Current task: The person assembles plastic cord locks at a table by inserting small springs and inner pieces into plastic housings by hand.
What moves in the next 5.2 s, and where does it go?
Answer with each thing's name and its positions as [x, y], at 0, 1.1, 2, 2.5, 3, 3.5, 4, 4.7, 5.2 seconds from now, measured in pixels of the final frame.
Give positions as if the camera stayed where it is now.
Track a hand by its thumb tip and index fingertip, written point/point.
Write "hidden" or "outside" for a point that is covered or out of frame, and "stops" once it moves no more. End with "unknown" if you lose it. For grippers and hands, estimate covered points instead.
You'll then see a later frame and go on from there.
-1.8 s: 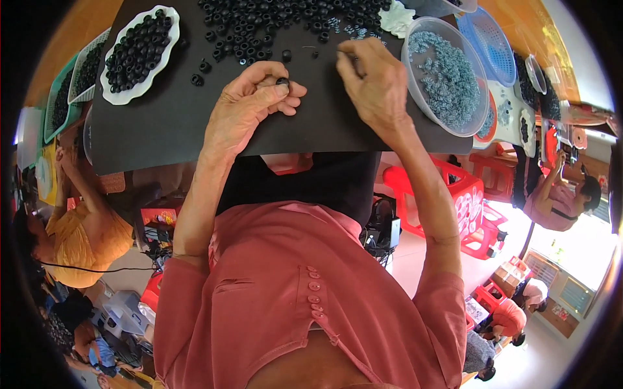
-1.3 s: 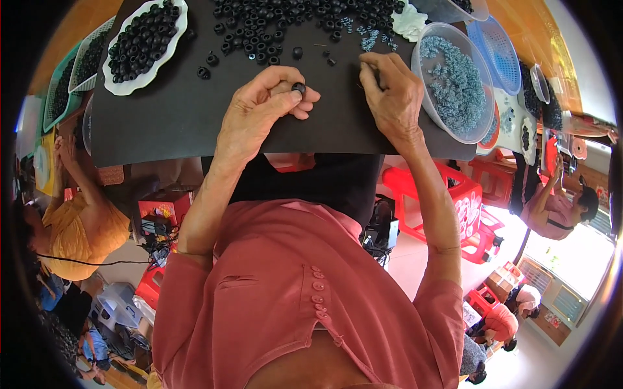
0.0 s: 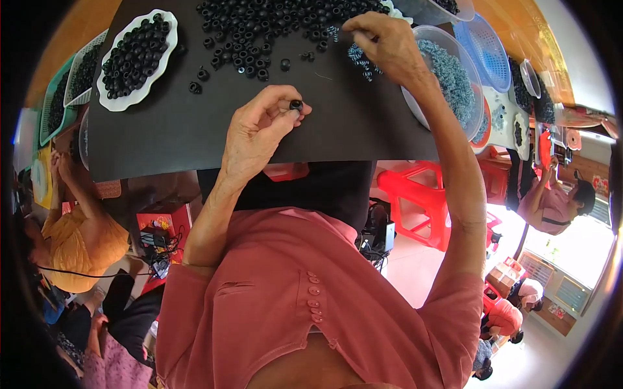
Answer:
small black plunger: [311, 57] [311, 57] [311, 57] [311, 57] [320, 70] [306, 100] [304, 101] hidden hidden
small bluish spring: hidden [322, 75] [304, 99] hidden hidden hidden hidden hidden hidden
right hand: [355, 34]/[351, 28] [327, 78]/[319, 68] [312, 101]/[307, 91] [324, 61]/[326, 48] [321, 76]/[319, 65] [312, 95]/[303, 87] [313, 99]/[302, 92] stops

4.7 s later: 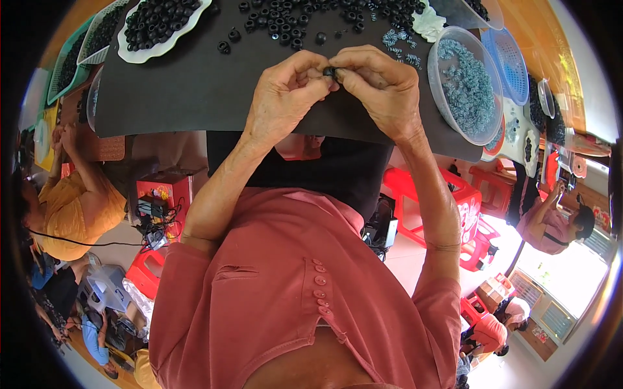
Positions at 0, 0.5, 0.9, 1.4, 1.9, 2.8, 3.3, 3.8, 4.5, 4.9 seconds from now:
black cord lock housing: [328, 72] [328, 73] [329, 68] [328, 73] [329, 66] [336, 64] [338, 58] [337, 58] [397, 28] hidden
left hand: [325, 80]/[332, 68] [327, 80]/[334, 68] [322, 71]/[331, 69] [321, 72]/[329, 74] [322, 66]/[330, 66] [329, 63]/[338, 64] [330, 57]/[338, 63] [322, 51]/[339, 63] [305, 64]/[325, 70] [306, 65]/[326, 71]
right hand: [342, 76]/[335, 65] [340, 74]/[334, 65] [329, 86]/[327, 58] [326, 84]/[327, 58] [325, 81]/[329, 49] [333, 76]/[336, 49] [333, 71]/[339, 46] [336, 63]/[340, 47] [382, 38]/[394, 19] outside

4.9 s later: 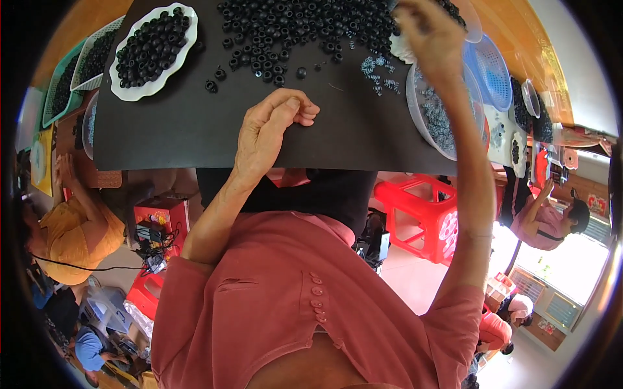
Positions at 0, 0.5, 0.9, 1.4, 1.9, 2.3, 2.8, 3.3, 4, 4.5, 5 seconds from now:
black cord lock housing: hidden [336, 69] [310, 93] [306, 106] [302, 100] [305, 97] [303, 103] [303, 99] stops
small black plunger: [317, 67] [317, 67] [317, 67] [317, 67] [317, 67] [317, 67] [317, 67] [319, 76] [320, 89] [315, 95] hidden
left hand: [290, 101]/[309, 105] [297, 102]/[311, 100] [299, 94]/[308, 81] [302, 113]/[307, 98] [299, 106]/[304, 92] [301, 103]/[306, 95] stops
right hand: [397, 13]/[400, 2] [334, 79]/[341, 69] [313, 105]/[316, 91] [347, 68]/[353, 62] [347, 59]/[345, 53] [314, 93]/[310, 84] [312, 103]/[311, 100] [329, 64]/[325, 56] [323, 91]/[317, 82] [321, 95]/[313, 86] [315, 101]/[309, 85]

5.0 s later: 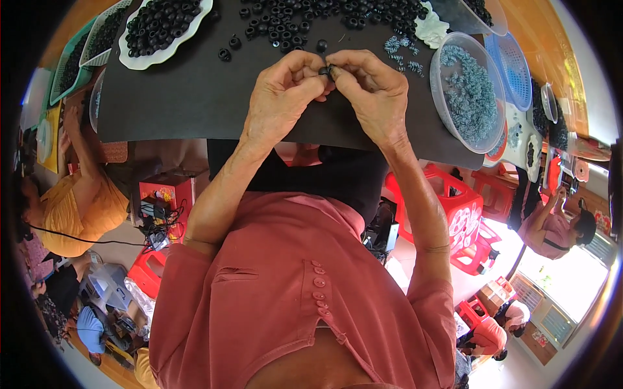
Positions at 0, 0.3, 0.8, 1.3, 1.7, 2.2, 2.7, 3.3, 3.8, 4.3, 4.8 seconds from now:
left hand: [321, 80]/[325, 71] [319, 75]/[326, 66] [320, 71]/[327, 67] [319, 71]/[328, 65] [328, 78]/[329, 68] [326, 68]/[333, 65] [320, 66]/[331, 64] [308, 92]/[315, 87] stops
right hand: [334, 74]/[328, 58] [336, 80]/[331, 58] [325, 76]/[327, 55] [336, 72]/[332, 56] [339, 72]/[338, 62] [331, 80]/[333, 56] [325, 76]/[327, 54] outside [317, 32]/[309, 20] [321, 39]/[320, 29] [347, 73]/[340, 62]

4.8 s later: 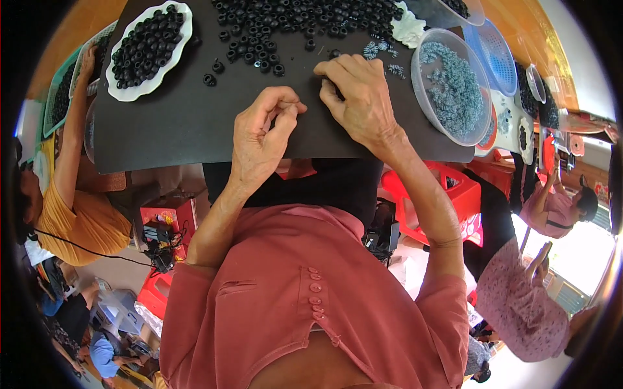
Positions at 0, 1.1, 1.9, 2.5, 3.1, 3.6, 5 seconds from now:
black cord lock housing: hidden hidden hidden hidden [341, 35] [321, 68] [309, 99]
small bluish spring: hidden hidden [331, 77] [367, 65] [370, 62] [338, 68] hidden
left hand: [292, 108]/[297, 102] [347, 24]/[357, 14] [330, 82]/[334, 51] [347, 54]/[357, 39] [334, 41]/[344, 34] [309, 72]/[327, 62] [306, 105]/[312, 93]
right hand: [330, 84]/[322, 74] [338, 81]/[339, 73] [338, 80]/[337, 67] [366, 66]/[366, 59] [372, 64]/[376, 57] [346, 70]/[350, 61] [366, 71]/[361, 63]

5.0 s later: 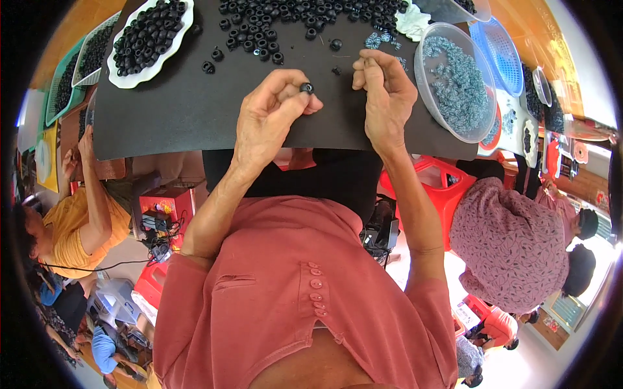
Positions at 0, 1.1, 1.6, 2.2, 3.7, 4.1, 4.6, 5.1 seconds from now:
black cord lock housing: hidden hidden hidden hidden hidden hidden [316, 26] [304, 66]
small black plunger: [336, 70] [316, 82] hidden hidden hidden hidden hidden hidden
left hand: [303, 95]/[310, 83] [303, 89]/[310, 79] [304, 87]/[310, 78] [300, 80]/[306, 71] [299, 87]/[306, 81] [297, 87]/[305, 79] [297, 85]/[305, 75] [290, 67]/[300, 61]
right hand: [366, 62]/[361, 54] [324, 77]/[317, 67] [319, 78]/[312, 71] [310, 90]/[307, 66] [339, 9]/[335, 3] [340, 23]/[334, 10] [315, 34]/[315, 17] [308, 78]/[310, 61]

